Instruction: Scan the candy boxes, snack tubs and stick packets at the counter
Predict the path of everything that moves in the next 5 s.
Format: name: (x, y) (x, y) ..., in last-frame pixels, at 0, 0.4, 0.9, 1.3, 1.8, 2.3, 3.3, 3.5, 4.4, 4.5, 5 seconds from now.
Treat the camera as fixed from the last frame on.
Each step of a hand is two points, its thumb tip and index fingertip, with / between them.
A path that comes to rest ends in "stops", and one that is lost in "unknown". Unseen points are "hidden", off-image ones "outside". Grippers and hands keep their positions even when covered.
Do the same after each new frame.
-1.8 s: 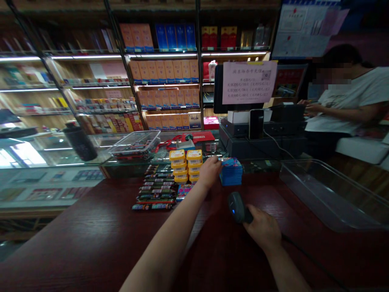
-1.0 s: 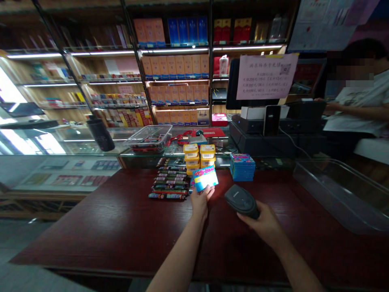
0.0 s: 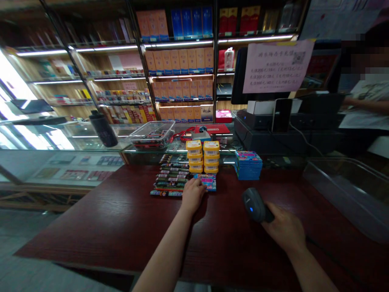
blue and pink candy box: (249, 157) (249, 157) (249, 157) (251, 155) (230, 165) (205, 178) (205, 175) (204, 179) (207, 176) stops
left hand: (207, 190)/(206, 190) (203, 186)/(203, 190) (229, 177)/(234, 173) (251, 162)/(255, 164) (226, 168)/(223, 166) (210, 185)/(203, 180) (201, 181)/(204, 178) (206, 187)/(208, 185) (213, 184)/(217, 174) (224, 181)/(229, 173) (252, 165)/(253, 167)
right hand: (264, 214)/(263, 207) (265, 215)/(263, 208) (267, 214)/(264, 207) (266, 213)/(264, 207) (267, 213)/(264, 207) (250, 216)/(250, 206) (263, 214)/(261, 206) (265, 216)/(262, 208) (268, 214)/(265, 207) (267, 211)/(265, 208) (268, 213)/(266, 210)

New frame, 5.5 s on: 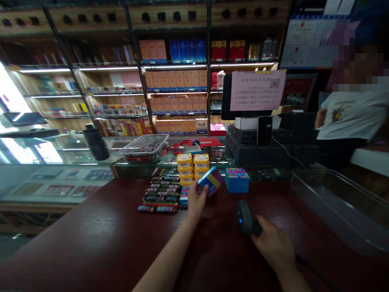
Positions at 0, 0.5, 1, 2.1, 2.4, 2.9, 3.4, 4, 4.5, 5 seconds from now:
handheld barcode scanner: (246, 218) (234, 218) (231, 218) (243, 223) (242, 222) (243, 219) (242, 219) (242, 220) (231, 223) (239, 213)
blue and pink candy box: (210, 181) (191, 191) stops
blue and pink candy box: (237, 174) (237, 174) (237, 174) (237, 174) (237, 174) (237, 174) (236, 174) (193, 190) (189, 193) (184, 190)
left hand: (208, 185)/(205, 184) (196, 199)/(191, 193) (197, 199)/(193, 191) (193, 200)/(198, 196) (194, 199)/(197, 194) (225, 192)/(230, 187) (232, 182)/(235, 182) (197, 198)/(193, 195) (197, 200)/(192, 195) (188, 196)/(183, 194)
right hand: (255, 228)/(252, 223) (231, 231)/(232, 221) (225, 232)/(225, 220) (250, 232)/(249, 223) (249, 231)/(248, 223) (253, 229)/(251, 225) (253, 229)/(252, 226) (252, 229)/(250, 226) (227, 239)/(226, 227) (242, 226)/(241, 218)

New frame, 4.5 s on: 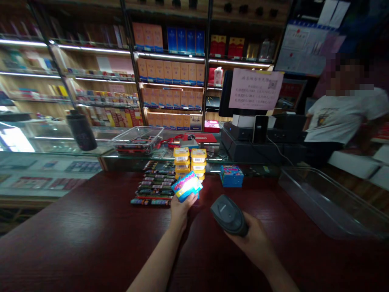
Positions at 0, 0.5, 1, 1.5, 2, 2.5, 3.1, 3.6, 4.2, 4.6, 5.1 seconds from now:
handheld barcode scanner: (229, 215) (236, 206) (238, 215) (239, 215) (240, 211) (240, 212) (239, 211) (237, 214) (229, 216) (235, 209) (239, 216)
blue and pink candy box: (187, 187) (182, 184) (188, 183) (188, 183) (193, 181) stops
blue and pink candy box: (232, 171) (232, 171) (232, 171) (232, 171) (232, 171) (232, 171) (220, 175) (181, 185) (182, 185) (179, 183) (183, 181)
left hand: (195, 194)/(189, 188) (186, 189)/(181, 187) (188, 195)/(192, 188) (191, 191)/(192, 187) (201, 194)/(205, 187) (230, 181)/(236, 173) (220, 179)/(223, 178) (189, 192)/(184, 190) (190, 192)/(185, 190) (185, 189)/(180, 190) (180, 190)/(185, 183)
right hand: (226, 229)/(225, 218) (238, 218)/(237, 210) (244, 222)/(243, 215) (244, 223)/(245, 216) (247, 221)/(246, 216) (247, 220)/(247, 216) (248, 220)/(246, 215) (242, 224)/(240, 216) (223, 231)/(222, 221) (236, 221)/(236, 212) (244, 222)/(243, 215)

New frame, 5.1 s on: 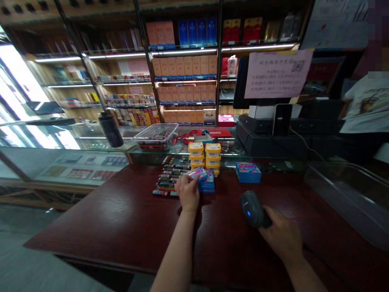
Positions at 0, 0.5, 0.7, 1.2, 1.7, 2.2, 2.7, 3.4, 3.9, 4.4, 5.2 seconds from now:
blue and pink candy box: (197, 174) (203, 174) (203, 173) (205, 173) (205, 173) (205, 173) (205, 173) (205, 173) (205, 173) hidden hidden
blue and pink candy box: (248, 168) (248, 168) (248, 168) (248, 168) (248, 168) (244, 166) (200, 176) (198, 177) (193, 170) (204, 172) (206, 171)
left hand: (194, 182)/(199, 176) (202, 183)/(202, 179) (200, 182)/(202, 178) (204, 183)/(206, 177) (244, 179)/(252, 170) (242, 173)/(245, 174) (205, 185)/(200, 182) (204, 185)/(200, 184) (196, 180)/(195, 179) (203, 182)/(205, 176) (200, 181)/(201, 174)
right hand: (261, 217)/(259, 210) (262, 219)/(261, 211) (262, 220)/(260, 211) (265, 218)/(263, 212) (266, 218)/(265, 213) (266, 218)/(264, 213) (263, 219)/(259, 212) (244, 228)/(247, 225) (265, 220)/(261, 210) (267, 221)/(263, 212) (266, 220)/(264, 213)

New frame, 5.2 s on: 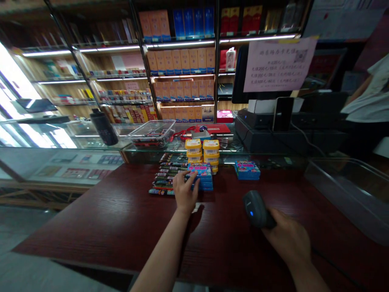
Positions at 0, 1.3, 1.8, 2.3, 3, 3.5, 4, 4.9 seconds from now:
blue and pink candy box: (247, 166) (236, 165) (193, 176) (193, 177) (194, 172) (201, 170) (199, 169) (202, 167)
left hand: (197, 180)/(198, 173) (233, 171)/(233, 170) (202, 184)/(197, 181) (202, 184)/(198, 182) (197, 178)/(195, 178) (197, 178)/(202, 172) (197, 176)/(198, 171) (239, 184)/(245, 176)
right hand: (266, 219)/(264, 211) (269, 218)/(266, 213) (259, 221)/(255, 213) (243, 228)/(244, 218) (266, 212)/(265, 203) (269, 216)/(268, 207) (268, 217)/(267, 209) (272, 215)/(271, 212)

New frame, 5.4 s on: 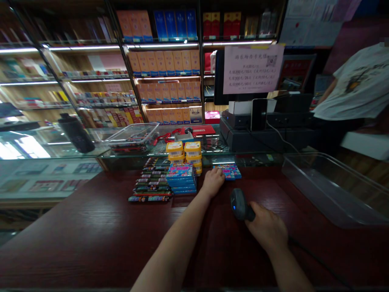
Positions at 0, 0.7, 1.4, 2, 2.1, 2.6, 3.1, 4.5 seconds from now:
handheld barcode scanner: (240, 205) (240, 206) (224, 214) (236, 205) (237, 204) (238, 206) (239, 206) (241, 201)
blue and pink candy box: (227, 170) (174, 179) (174, 181) (170, 175) (173, 168) (181, 171) (180, 170) (178, 168)
left hand: (222, 179)/(222, 178) (181, 186)/(177, 184) (180, 189)/(177, 187) (168, 183)/(166, 180) (167, 178)/(167, 172) (179, 182)/(180, 175) (175, 179)/(175, 173) (221, 177)/(221, 178)
right hand: (251, 214)/(248, 212) (248, 214)/(246, 210) (215, 230)/(218, 222) (243, 211)/(241, 203) (244, 212)/(242, 204) (244, 213)/(244, 205) (244, 215)/(244, 207) (249, 210)/(249, 207)

